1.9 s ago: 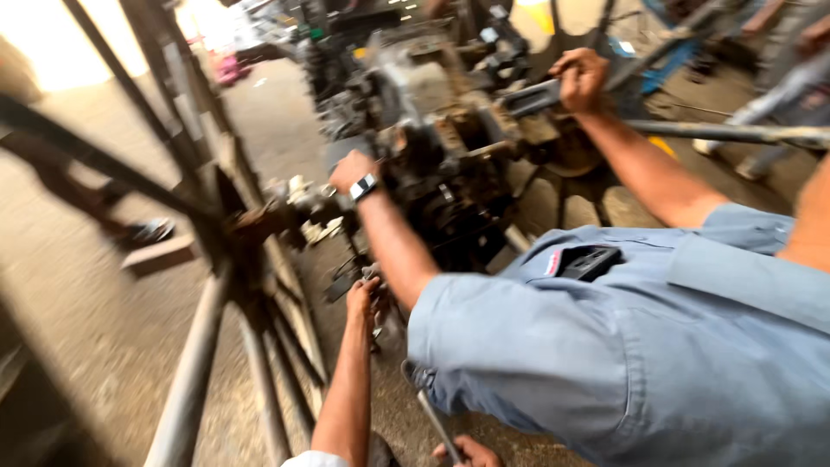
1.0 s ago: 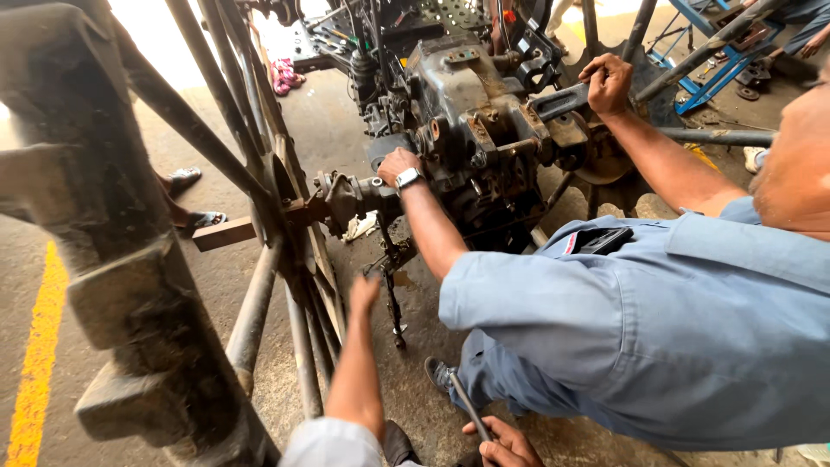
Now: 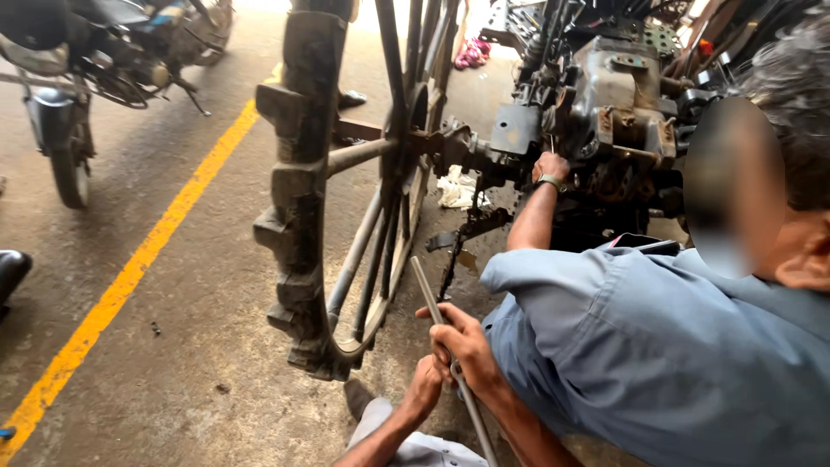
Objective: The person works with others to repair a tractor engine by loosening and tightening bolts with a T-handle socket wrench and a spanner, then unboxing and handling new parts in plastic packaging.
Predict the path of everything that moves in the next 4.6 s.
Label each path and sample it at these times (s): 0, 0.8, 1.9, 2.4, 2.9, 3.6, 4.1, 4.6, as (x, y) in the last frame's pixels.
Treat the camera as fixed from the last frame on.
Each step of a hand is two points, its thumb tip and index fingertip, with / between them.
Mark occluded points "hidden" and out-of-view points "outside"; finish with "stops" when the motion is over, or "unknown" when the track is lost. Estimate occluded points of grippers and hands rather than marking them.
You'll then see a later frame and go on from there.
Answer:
steel T-handle socket wrench: (451, 357) (437, 354) (484, 222) (622, 169) (694, 161) (714, 125) (674, 133) (656, 122)
left hand: (447, 360)/(450, 370) (426, 325)/(445, 353) (513, 208)/(514, 236) (632, 137)/(626, 168) (649, 148)/(641, 186) (663, 138)/(660, 156) (650, 147)/(659, 148) (642, 139)/(636, 142)
right hand: (436, 329)/(421, 316) (431, 336)/(418, 317) (676, 137)/(684, 123) (620, 135)/(672, 123) (667, 153)/(680, 153) (689, 116)/(694, 122) (665, 120)/(683, 116) (648, 112)/(662, 116)

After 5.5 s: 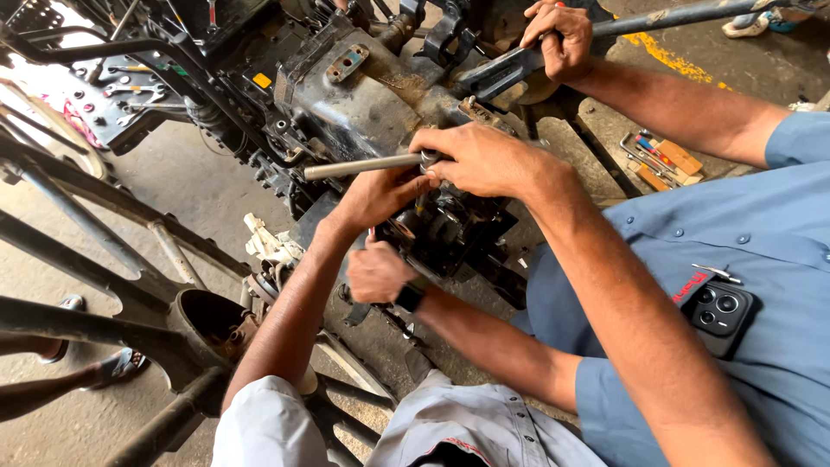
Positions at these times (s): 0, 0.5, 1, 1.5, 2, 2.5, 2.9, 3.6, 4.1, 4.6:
steel T-handle socket wrench: (425, 160) (405, 153) (395, 150) (392, 147) (397, 151) (383, 124) (392, 115) (399, 122) (388, 123) (399, 128)
left hand: (431, 178)/(427, 166) (382, 161)/(346, 150) (376, 173)/(331, 191) (378, 165)/(332, 182) (386, 164)/(336, 185) (363, 135)/(335, 174) (337, 109)/(334, 153) (341, 114)/(338, 156) (378, 208)/(354, 188) (400, 203)/(394, 195)
right hand: (423, 170)/(418, 158) (390, 173)/(387, 140) (433, 138)/(429, 132) (440, 129)/(438, 124) (428, 132)/(432, 113) (498, 57)/(485, 55) (515, 58)/(499, 53) (511, 57)/(497, 54) (488, 3)/(483, 13) (354, 44)/(363, 51)

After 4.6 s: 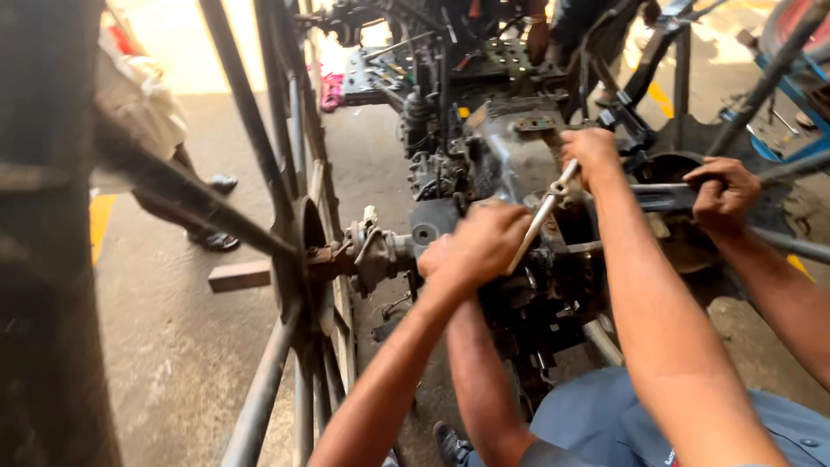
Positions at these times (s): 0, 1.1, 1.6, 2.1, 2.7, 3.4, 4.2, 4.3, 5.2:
steel T-handle socket wrench: (558, 191) (527, 186) (518, 193) (551, 212) (532, 183) (550, 213) (548, 201) (554, 199) (534, 189)
left hand: (530, 219)/(527, 216) (547, 203)/(532, 207) (541, 231)/(551, 219) (546, 220)/(554, 209) (538, 207)/(539, 196) (546, 228)/(549, 200) (546, 218)/(554, 200) (551, 226)/(558, 213) (540, 217)/(540, 209)
right hand: (564, 129)/(567, 137) (584, 227)/(602, 263) (496, 171)/(499, 147) (490, 230)/(504, 253) (527, 143)/(533, 162) (496, 244)/(502, 260) (538, 194)/(555, 152) (521, 172)/(545, 143) (541, 223)/(552, 246)

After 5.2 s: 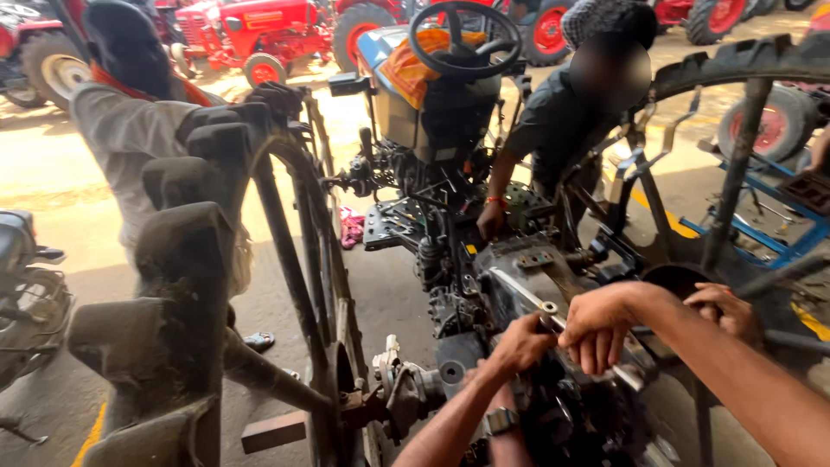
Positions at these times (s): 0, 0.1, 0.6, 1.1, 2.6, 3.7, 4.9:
steel T-handle socket wrench: (551, 311) (552, 313) (573, 316) (550, 309) (582, 323) (555, 310) (562, 300)
left hand: (562, 337)/(561, 328) (563, 337)/(560, 331) (580, 335)/(578, 329) (562, 323)/(558, 323) (589, 346)/(585, 344) (569, 329)/(559, 335) (565, 320)/(558, 310)
right hand: (564, 345)/(581, 367) (573, 327)/(593, 349) (530, 280)/(548, 257) (496, 354)/(512, 377) (506, 296)/(512, 293) (568, 328)/(591, 347) (553, 291)/(570, 305)

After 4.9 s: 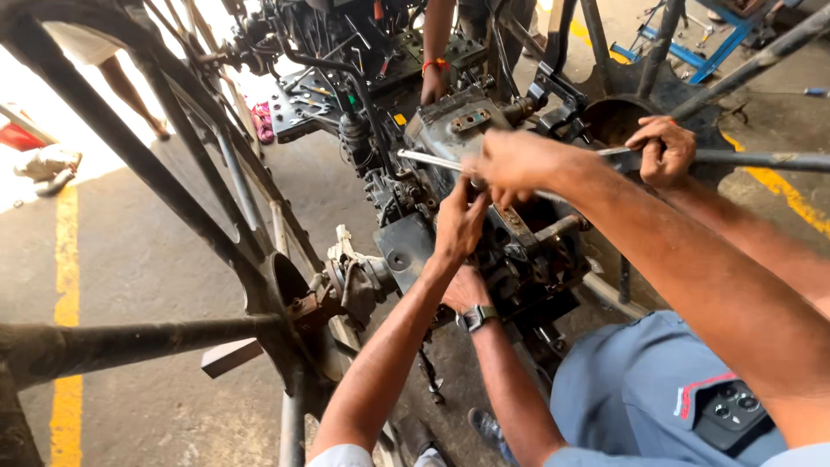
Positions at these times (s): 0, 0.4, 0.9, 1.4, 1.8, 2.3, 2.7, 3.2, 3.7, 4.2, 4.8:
steel T-handle socket wrench: (475, 171) (466, 169) (495, 186) (483, 184) (470, 178) (480, 199) (492, 176) (502, 204) (496, 206) (519, 153) (484, 91)
left hand: (482, 192)/(474, 182) (474, 187)/(467, 184) (506, 215)/(504, 202) (501, 197)/(491, 198) (488, 191)/(482, 195) (494, 202)/(490, 199) (494, 200)/(493, 197) (454, 217)/(452, 214) (477, 269)/(471, 263) (481, 262)/(477, 262) (351, 227)/(354, 223)
right hand: (460, 165)/(482, 176) (466, 175)/(492, 185) (371, 231)/(377, 238) (495, 143)/(486, 147) (515, 217)/(515, 208) (451, 199)/(483, 215) (478, 186)/(502, 188) (512, 215)/(501, 211) (514, 212)/(508, 207) (525, 169)/(520, 172) (477, 109)/(475, 94)

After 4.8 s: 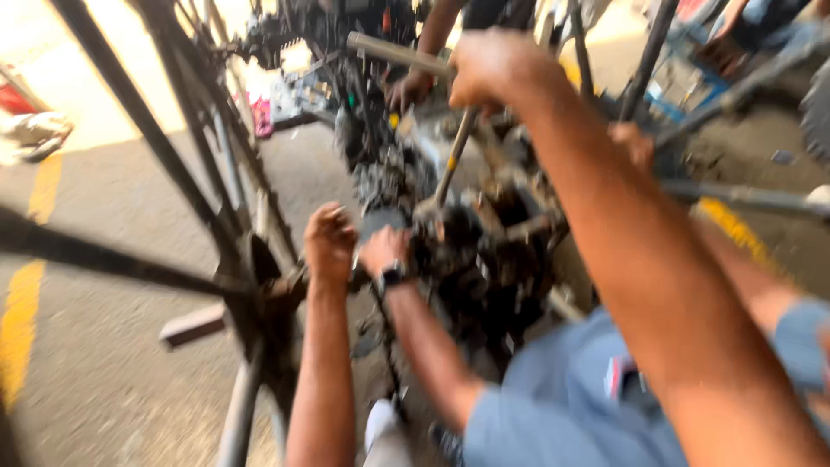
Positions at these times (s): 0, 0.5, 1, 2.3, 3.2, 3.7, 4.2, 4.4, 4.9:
steel T-handle socket wrench: (469, 84) (448, 30) (448, 1) (456, 94) (425, 72) outside (592, 68) (603, 97) (597, 140)
left hand: (329, 210)/(333, 207) (309, 157)/(312, 154) (325, 120)/(327, 121) (317, 101)/(314, 91) (326, 103)/(330, 95) (344, 119)/(349, 107) (442, 161)/(453, 156) (470, 184)/(480, 182) (491, 150)/(498, 153)
right hand: (461, 100)/(461, 87) (426, 15)/(441, 23) outside (467, 73)/(466, 88) (434, 53)/(434, 61) outside (608, 50)/(607, 58) (603, 67)/(602, 73) (597, 114)/(608, 113)

